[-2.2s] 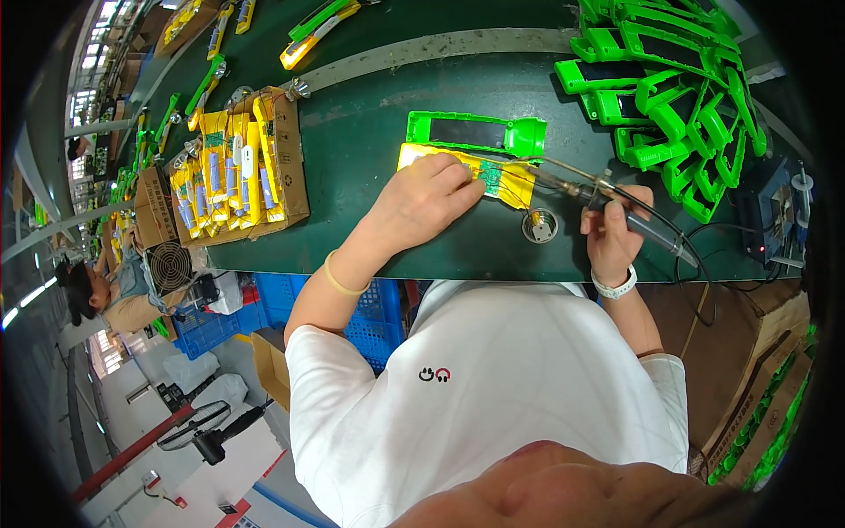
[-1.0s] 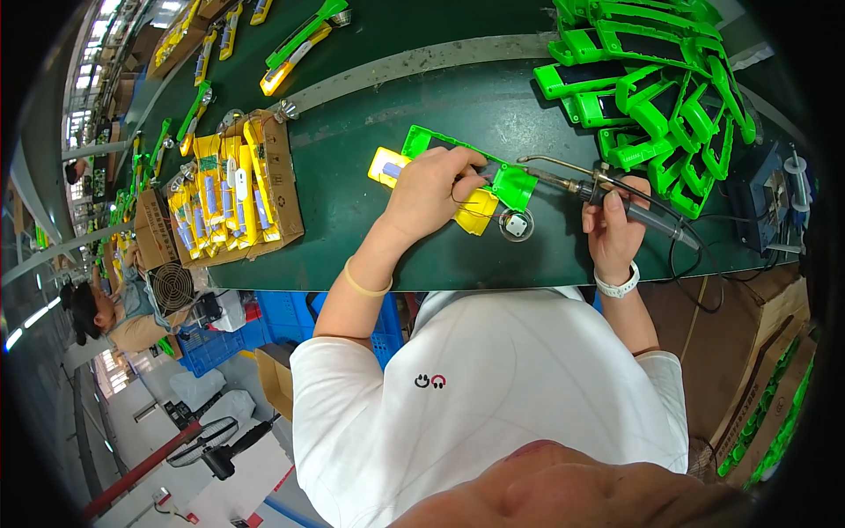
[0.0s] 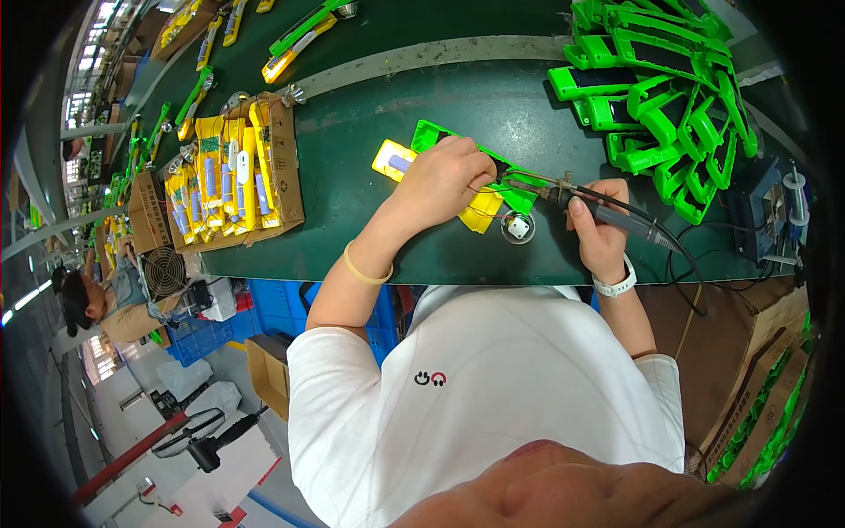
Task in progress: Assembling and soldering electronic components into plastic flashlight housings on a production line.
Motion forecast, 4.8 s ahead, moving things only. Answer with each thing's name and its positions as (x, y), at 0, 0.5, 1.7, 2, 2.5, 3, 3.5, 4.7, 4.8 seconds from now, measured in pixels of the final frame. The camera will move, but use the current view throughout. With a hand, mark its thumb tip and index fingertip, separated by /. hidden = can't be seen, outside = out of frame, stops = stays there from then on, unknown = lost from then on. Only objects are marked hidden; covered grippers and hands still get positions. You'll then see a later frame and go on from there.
soldering iron with solder feeder: (602, 211) (594, 206) (575, 182) (604, 193) (548, 191) (547, 187) (749, 235) (630, 126) (615, 133)
green flashlight housing half: (475, 161) (475, 162) (490, 178) (497, 173) (463, 164) (463, 166) (485, 180) (488, 176) (489, 172)
yellow flashlight half with circuit board: (437, 185) (439, 186) (447, 202) stops
left hand: (484, 176)/(485, 177) (487, 177)/(483, 177) (488, 184)/(479, 178) (447, 171)/(446, 155) (436, 161)/(437, 159) (435, 164)/(437, 161) (427, 168)/(430, 164) (443, 151)/(449, 139) (451, 147)/(458, 135)
right hand: (570, 203)/(586, 196) (563, 200)/(581, 195) (557, 177)/(565, 166) (584, 181)/(599, 172) (518, 187)/(537, 178) (520, 187)/(540, 176) (749, 269)/(759, 232) (618, 118)/(620, 88) (609, 137)/(610, 107)

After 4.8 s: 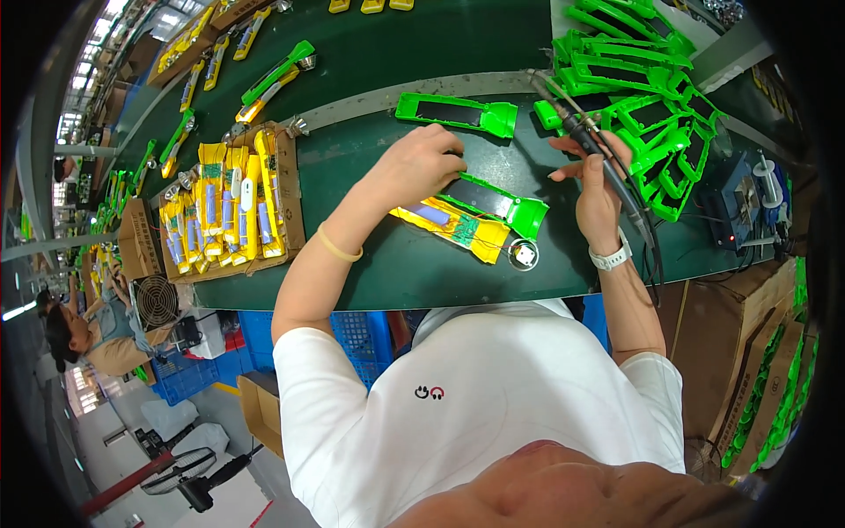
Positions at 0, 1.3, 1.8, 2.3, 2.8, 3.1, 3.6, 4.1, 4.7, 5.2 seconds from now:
soldering iron with solder feeder: (597, 153) (528, 151) (539, 147) (561, 151) (547, 126) (556, 138) (622, 193) (586, 221) (557, 224) (568, 221)
green flashlight housing half: (486, 199) (362, 52) stops
green flashlight housing half: (457, 115) (452, 137) (464, 134) (463, 133) (458, 137) (459, 145) (450, 170) stops
yellow flashlight half with circuit board: hidden (359, 0) outside outside (230, 193) (325, 191) (445, 209) stops
yellow flashlight half with circuit board: hidden (329, 3) outside outside (210, 190) (221, 187) stops
left hand: (452, 177)/(458, 165) (395, 5)/outside (388, 3)/outside outside (237, 224)/(216, 211) (311, 225)/(297, 205) (376, 230)/(368, 194) (453, 215)/(455, 209) (448, 214)/(448, 206) (449, 215)/(447, 207)
right hand: (593, 156)/(591, 132) (513, 149)/(516, 128) (522, 138)/(518, 123) (538, 138)/(537, 123) (544, 130)/(542, 115) (550, 139)/(537, 133) (625, 196)/(622, 176) (564, 215)/(574, 206) (529, 224)/(544, 213) (543, 220)/(558, 208)

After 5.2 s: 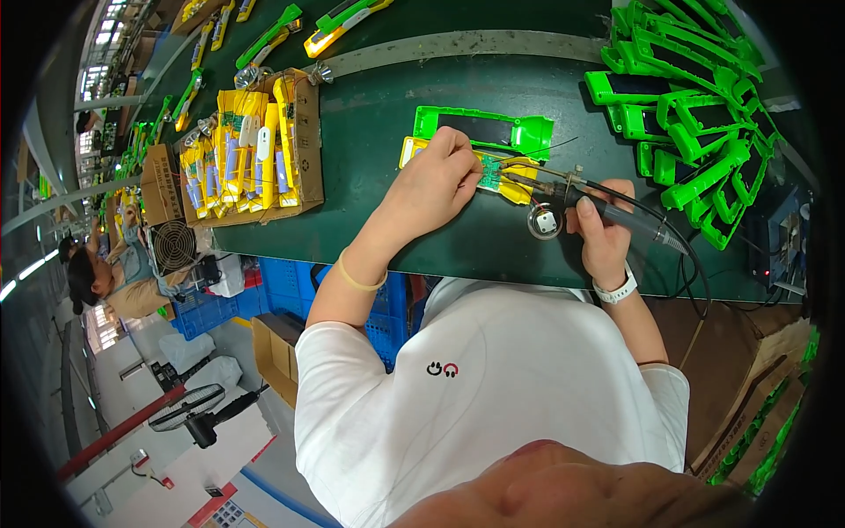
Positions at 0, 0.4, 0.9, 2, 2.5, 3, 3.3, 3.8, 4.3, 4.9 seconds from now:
soldering iron with solder feeder: (605, 210) (609, 211) (610, 213) (624, 212) (657, 210) (647, 194) (625, 186) (622, 192) (612, 161) (627, 183)
green flashlight housing half: (482, 131) (482, 131) (482, 131) (482, 131) (484, 130) (484, 135) (485, 142) (486, 142) (497, 152) (511, 167)
yellow flashlight half with circuit board: (471, 169) (470, 168) (471, 168) (471, 167) (477, 169) (455, 167) (451, 170) (450, 169) (459, 178) (476, 196)
left hand: (475, 180)/(473, 171) (422, 193)/(404, 189) (461, 187)/(474, 176) (460, 190)/(477, 174) (509, 151)/(505, 142) (495, 148)/(496, 139) (495, 156)/(496, 151) (494, 155)/(496, 149) (504, 167)/(506, 160) (474, 192)/(474, 174)
right hand: (578, 203)/(596, 192) (583, 204)/(601, 194) (583, 204)/(600, 196) (608, 204)/(621, 195) (658, 206)/(660, 192) (632, 183)/(643, 174) (594, 179)/(610, 169) (592, 184)/(610, 175) (590, 151)/(599, 138) (607, 177)/(620, 165)

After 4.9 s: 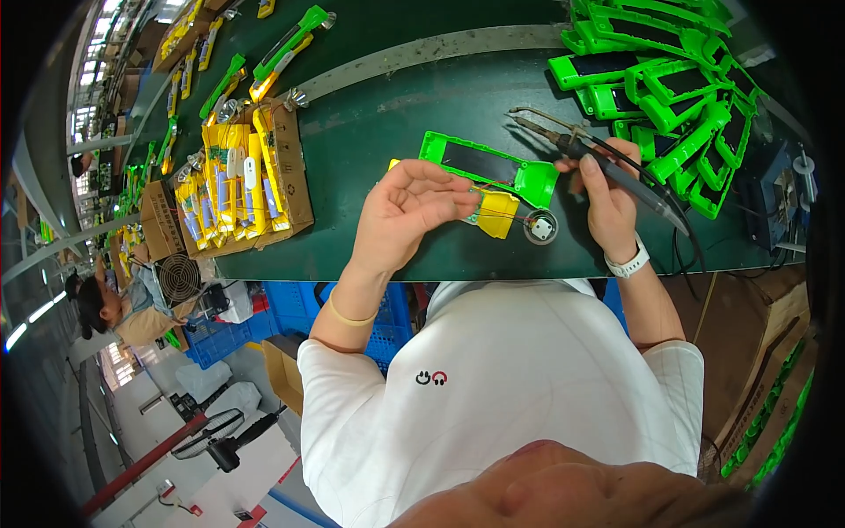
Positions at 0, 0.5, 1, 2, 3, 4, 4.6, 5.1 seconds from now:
soldering iron with solder feeder: (605, 165) (554, 176) (551, 176) (612, 191) (546, 115) (610, 154) (609, 165) (603, 154)
green flashlight housing half: (487, 166) (464, 162) (463, 161) (495, 168) (488, 170) (482, 165) (461, 186) (451, 168)
yellow flashlight half with circuit board: (456, 199) (456, 199) (456, 199) (456, 199) (456, 199) (456, 199) (449, 236) (447, 214)
green flashlight housing half: hidden hidden hidden hidden (493, 106) (517, 118) (515, 122) (509, 118)
left hand: (448, 196)/(446, 178) (435, 159)/(439, 154) (435, 160)/(435, 156) (434, 160)/(436, 157) (435, 160)/(435, 153) (454, 153)/(465, 138) (446, 260)/(464, 213) (409, 183)/(404, 156)
right hand: (583, 163)/(595, 148) (525, 173)/(544, 157) (520, 175)/(538, 163) (603, 184)/(616, 172) (509, 117)/(518, 74) (609, 163)/(611, 140) stops

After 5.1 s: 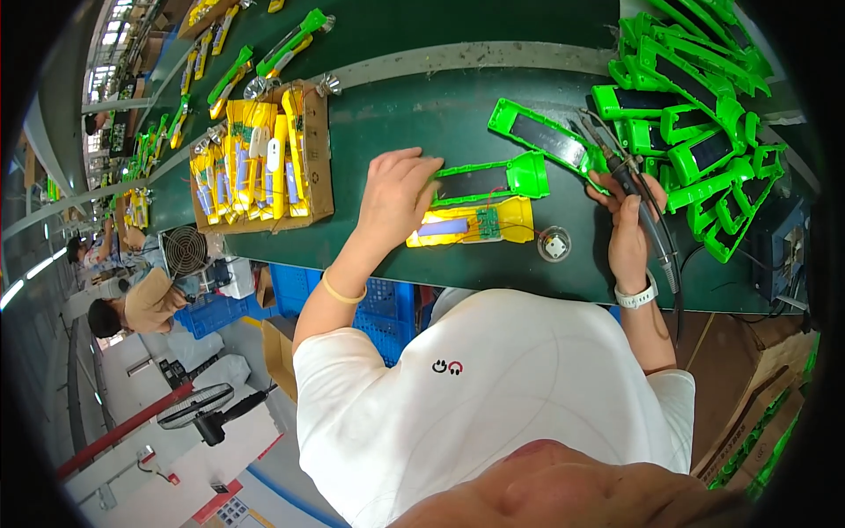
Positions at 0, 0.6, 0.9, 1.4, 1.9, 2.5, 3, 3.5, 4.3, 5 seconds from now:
soldering iron with solder feeder: (631, 189) (637, 194) (630, 198) (632, 204) (631, 202) (666, 225) (644, 234) (624, 243) (628, 239) (635, 246)
green flashlight housing half: (483, 181) (495, 202) outside (379, 22) stops
yellow flashlight half with circuit board: (471, 224) (476, 216) (434, 7) (372, 20) stops
green flashlight housing half: (548, 140) (553, 141) (551, 142) (546, 149) (538, 160) (517, 156) stops
yellow flashlight half with circuit board: hidden hidden hidden outside (503, 145) (508, 197) stops
left hand: (437, 188)/(436, 160) (448, 230)/(472, 211) (418, 37)/(415, 4) outside (460, 153)/(483, 108) (438, 208)/(453, 162) (501, 213)/(506, 200) (505, 204)/(504, 199) (503, 200)/(506, 192) (498, 209)/(505, 201)
right hand: (632, 197)/(634, 174) (634, 200)/(637, 177) (623, 205)/(627, 179) (625, 214)/(625, 190) (623, 205)/(622, 177) (665, 232)/(674, 207) (628, 222)/(637, 209) (600, 233)/(618, 224) (605, 231)/(621, 221) (617, 236)/(630, 228)

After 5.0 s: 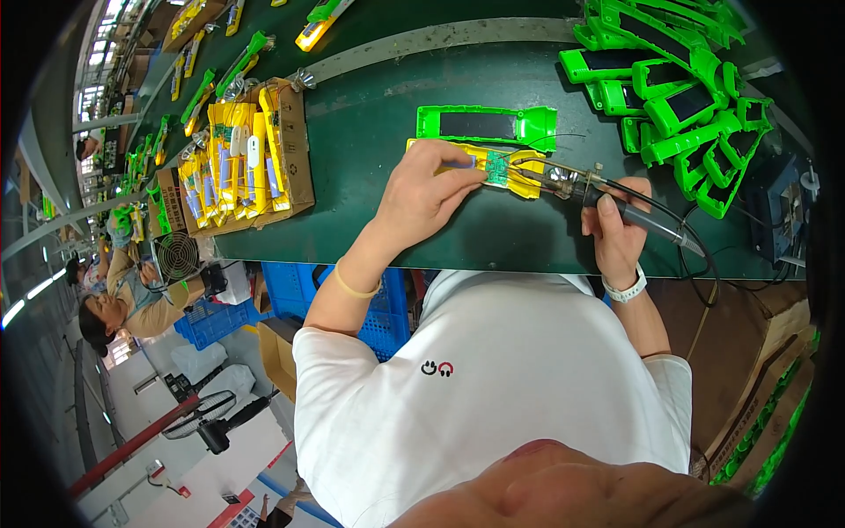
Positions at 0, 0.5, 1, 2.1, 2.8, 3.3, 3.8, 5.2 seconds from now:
soldering iron with solder feeder: (621, 207) (612, 208) (630, 208) (658, 198) (615, 158) (618, 130) (625, 164) (561, 159)
green flashlight housing half: (486, 125) (486, 125) (486, 125) (487, 124) (488, 137) (488, 138) (505, 160) (469, 151)
yellow flashlight half with circuit board: (478, 166) (477, 166) (478, 165) (465, 170) (460, 171) (461, 171) (470, 189) (468, 188)
left hand: (472, 182)/(478, 172) (474, 188)/(483, 180) (473, 188)/(483, 179) (498, 153)/(501, 148) (504, 146)/(503, 143) (503, 144)/(501, 141) (509, 181)/(506, 168) (443, 154)/(447, 147)
right hand: (600, 198)/(613, 190) (582, 200)/(599, 191) (615, 198)/(624, 191) (650, 184)/(656, 178) (587, 153)/(605, 146) (587, 117)/(597, 105) (602, 152)/(610, 141) (525, 161)/(544, 152)

